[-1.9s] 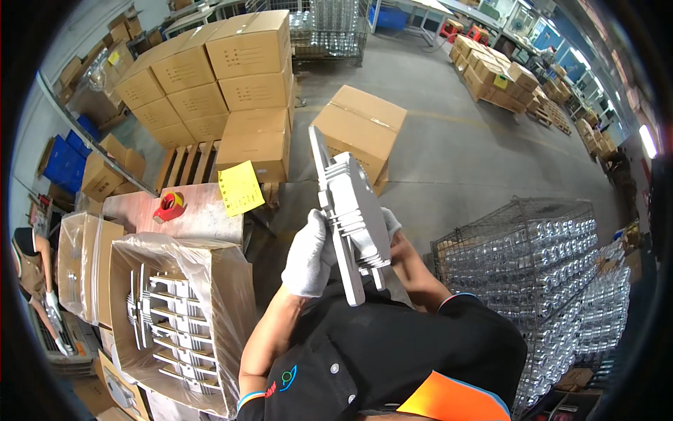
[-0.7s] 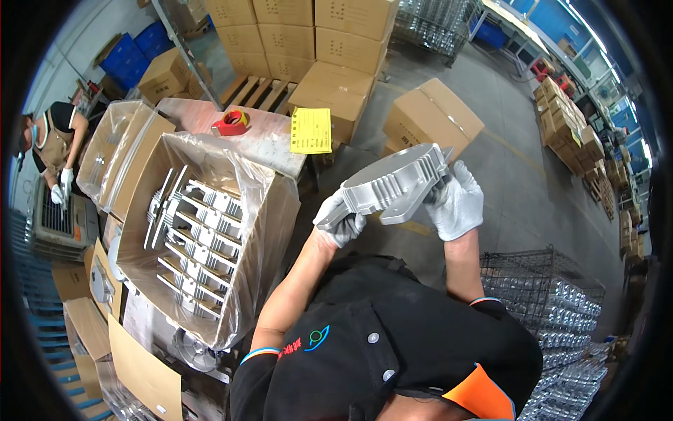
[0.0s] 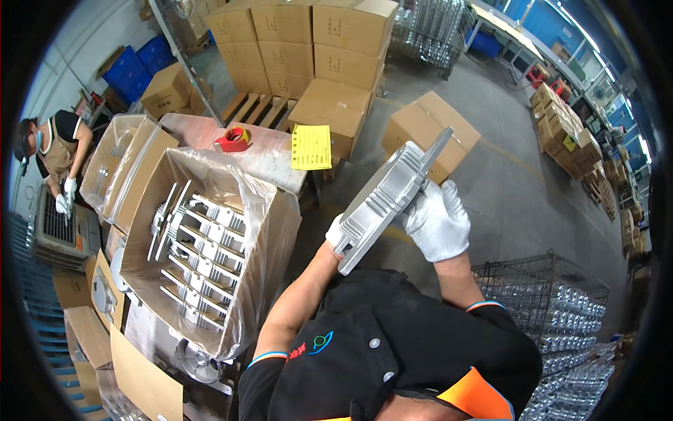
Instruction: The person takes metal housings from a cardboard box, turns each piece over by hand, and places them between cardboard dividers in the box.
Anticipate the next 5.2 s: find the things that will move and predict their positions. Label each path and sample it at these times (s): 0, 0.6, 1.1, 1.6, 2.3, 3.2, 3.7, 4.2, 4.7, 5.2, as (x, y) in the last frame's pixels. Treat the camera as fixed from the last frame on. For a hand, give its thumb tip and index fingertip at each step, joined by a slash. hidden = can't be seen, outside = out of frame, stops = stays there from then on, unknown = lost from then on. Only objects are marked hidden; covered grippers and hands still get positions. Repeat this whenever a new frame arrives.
round finned metal housing: (387, 198) (377, 185) (372, 187) (384, 189) (380, 190) (383, 182) (358, 181) (261, 137) (196, 174) (239, 188)
left hand: (356, 209)/(370, 210) (325, 186)/(343, 177) (322, 178)/(328, 165) (322, 177)/(329, 164) (323, 183)/(327, 169) (345, 208)/(349, 192) (312, 192)/(319, 193) (215, 195)/(233, 189) (243, 210)/(233, 203) (243, 210)/(234, 201)
right hand: (454, 180)/(406, 168) (435, 172)/(415, 168) (436, 171)/(420, 171) (449, 171)/(439, 172) (442, 156)/(421, 154) (481, 154)/(465, 139) (446, 185)/(411, 163) (307, 107)/(303, 100) (184, 137)/(209, 140) (235, 181)/(243, 173)

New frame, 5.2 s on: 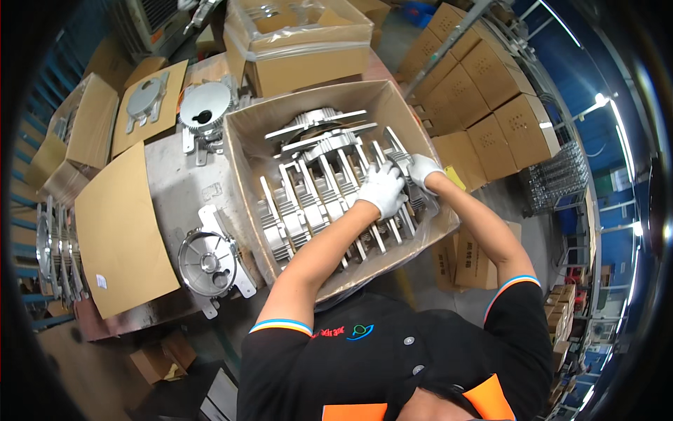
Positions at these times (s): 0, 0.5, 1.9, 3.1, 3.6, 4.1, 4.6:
round finned metal housing: (406, 174) (397, 184) (412, 184) stops
round finned metal housing: (314, 120) (314, 120) (386, 93) (466, 238) (481, 259) (486, 269) (485, 275)
left hand: (403, 198)/(400, 182) (396, 182)/(396, 170) (350, 171)/(353, 164) (402, 213)/(417, 213) (427, 226)/(442, 230) (442, 232)/(454, 235) (443, 240)/(453, 241)
right hand: (407, 165)/(411, 164) (409, 181)/(405, 170) (432, 95)/(421, 76) (519, 236)/(498, 204) (525, 270)/(515, 238) (524, 287)/(519, 257) (525, 296)/(519, 261)

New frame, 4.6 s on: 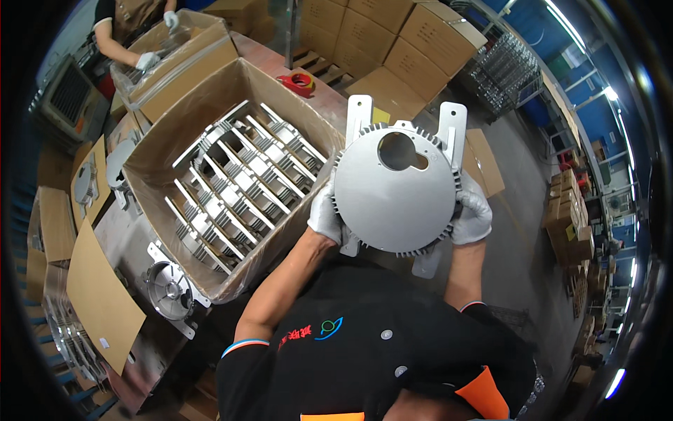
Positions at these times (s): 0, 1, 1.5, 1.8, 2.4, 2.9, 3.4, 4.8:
round finned metal housing: (395, 191) (429, 193) (422, 190) (426, 190) (425, 188) (424, 188) (454, 197) (418, 177)
left hand: (339, 175)/(356, 171) (393, 160)/(417, 181) (386, 164)/(399, 163) (377, 172)/(386, 171) (375, 186)/(391, 183) (366, 184)/(383, 168) (409, 174)/(422, 180) (362, 161)/(372, 154)
right hand: (467, 195)/(444, 157) (449, 179)/(435, 168) (457, 197)/(453, 182) (491, 197)/(470, 184) (526, 196)/(476, 172) (506, 183)/(472, 172) (522, 203)/(499, 216) (496, 198)/(478, 170)

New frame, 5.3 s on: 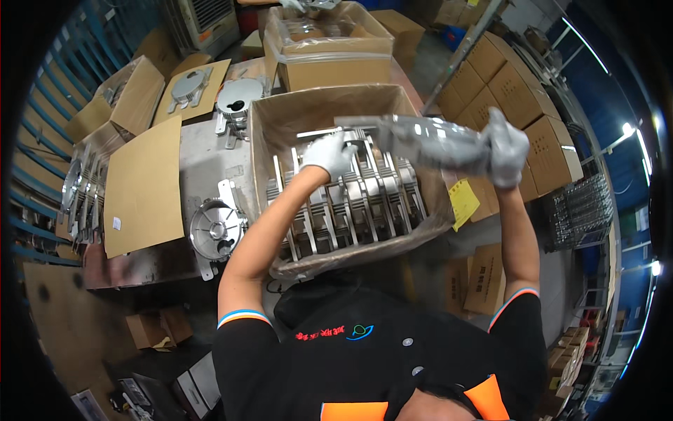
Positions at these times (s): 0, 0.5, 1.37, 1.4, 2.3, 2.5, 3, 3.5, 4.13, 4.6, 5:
round finned metal housing: (436, 145) (337, 106) (334, 127) (333, 124) (325, 125) (336, 138) (344, 135) (334, 135) stops
round finned metal housing: (347, 137) (340, 140) (342, 146) (342, 145) (362, 107) (413, 82) (449, 162) (444, 206) (478, 258) (496, 292) (500, 297)
left hand: (355, 149)/(346, 141) (332, 154)/(328, 139) (312, 146)/(320, 137) (313, 147)/(321, 135) (310, 145)/(312, 118) (310, 147)/(309, 131) (341, 125)/(336, 127) (406, 165)/(418, 177) (443, 221)/(454, 226) (476, 254)/(477, 264) (506, 256)/(503, 281)
right hand: (494, 113)/(486, 144) (340, 67)/(355, 82) (351, 128)/(353, 127) (350, 129)/(352, 127) (364, 70)/(377, 83) (453, 41)/(440, 53) (508, 152)/(484, 144) (508, 200)/(482, 189) (536, 261)/(520, 247) (531, 308)/(526, 294) (511, 296)/(511, 284)

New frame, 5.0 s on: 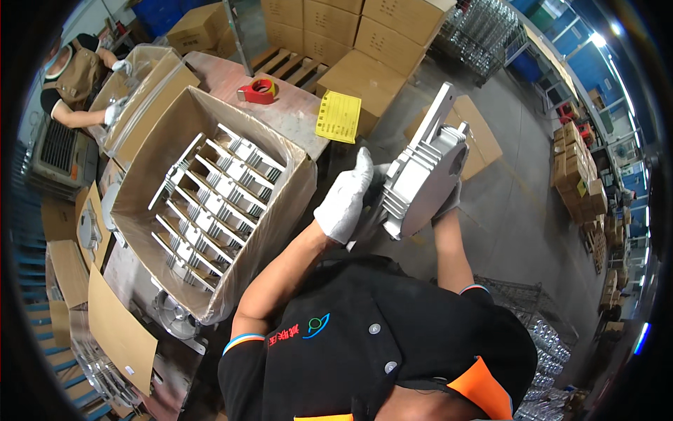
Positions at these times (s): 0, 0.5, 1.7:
round finned metal housing: (426, 181) (414, 170) (421, 190)
left hand: (364, 150)/(400, 170) (364, 139)/(390, 147) (377, 184)/(386, 185)
right hand: (449, 165)/(438, 153) (432, 171)/(425, 163) (504, 199)/(482, 188)

